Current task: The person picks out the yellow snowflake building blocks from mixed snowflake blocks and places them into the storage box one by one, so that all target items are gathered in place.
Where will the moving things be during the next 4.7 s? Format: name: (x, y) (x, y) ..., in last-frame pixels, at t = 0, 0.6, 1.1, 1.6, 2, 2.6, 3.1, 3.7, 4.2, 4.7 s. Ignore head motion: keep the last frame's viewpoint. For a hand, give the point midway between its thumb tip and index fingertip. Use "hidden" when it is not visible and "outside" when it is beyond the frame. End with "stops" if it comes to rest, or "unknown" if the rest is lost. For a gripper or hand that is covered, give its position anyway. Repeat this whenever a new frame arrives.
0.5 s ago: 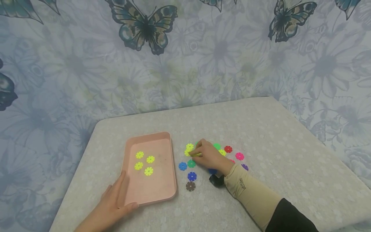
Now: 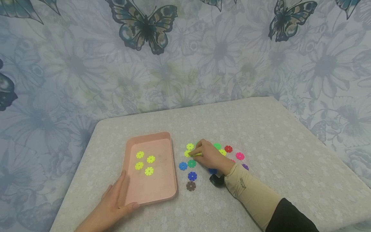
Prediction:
right hand: (186, 156) (188, 156) (192, 160) (190, 155) (192, 157) stops

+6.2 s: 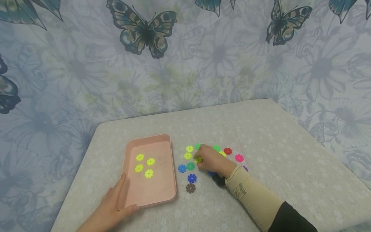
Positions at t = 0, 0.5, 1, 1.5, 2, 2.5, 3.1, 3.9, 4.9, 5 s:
yellow snowflake block: (198, 160) (196, 155) (172, 146) (147, 146) (150, 153) (152, 153) stops
right hand: (194, 164) (190, 157) (165, 147) (143, 146) (149, 154) (147, 153) (161, 131) (182, 146) stops

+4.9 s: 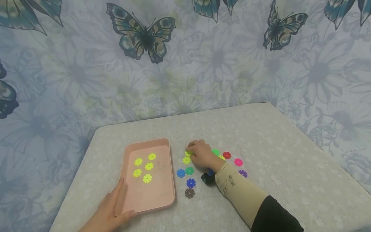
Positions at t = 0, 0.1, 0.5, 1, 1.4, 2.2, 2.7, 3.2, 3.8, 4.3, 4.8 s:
yellow snowflake block: (188, 154) (188, 153) (188, 153) (189, 154) (189, 154) (190, 156) (190, 157) (191, 156) (189, 155) (186, 153) (154, 153)
right hand: (183, 151) (182, 152) (181, 153) (181, 152) (182, 152) (183, 158) (185, 160) (186, 159) (182, 156) (180, 154) (147, 154)

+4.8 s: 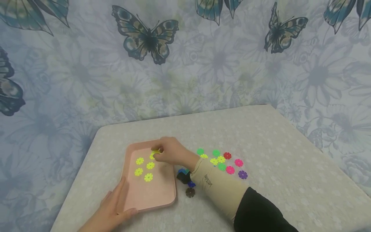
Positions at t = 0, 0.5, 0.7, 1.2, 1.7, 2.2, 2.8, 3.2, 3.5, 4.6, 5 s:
yellow snowflake block: (156, 152) (134, 183) (133, 187) (136, 189) (136, 190) (139, 188) stops
right hand: (149, 153) (130, 185) (130, 188) (134, 190) (134, 190) (129, 179) (168, 152) (178, 159) (179, 160) (179, 165) (180, 166)

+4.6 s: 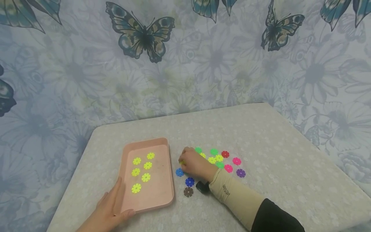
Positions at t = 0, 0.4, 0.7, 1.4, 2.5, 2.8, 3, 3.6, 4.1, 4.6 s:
yellow snowflake block: (183, 162) (183, 163) (183, 163) (167, 154) hidden hidden hidden hidden (158, 166) (158, 166)
right hand: (176, 165) (177, 165) (177, 165) (160, 156) (150, 166) (149, 165) (149, 164) (148, 164) (162, 143) (202, 142)

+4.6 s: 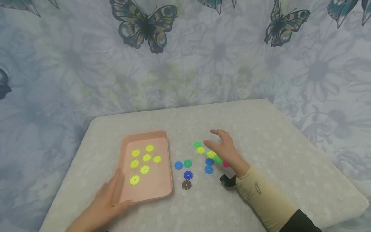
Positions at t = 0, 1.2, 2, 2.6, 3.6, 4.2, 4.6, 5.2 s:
yellow snowflake block: (201, 150) (200, 165) (196, 168) (197, 168) stops
right hand: (202, 137) (191, 170) (190, 169) (191, 171) (190, 174) stops

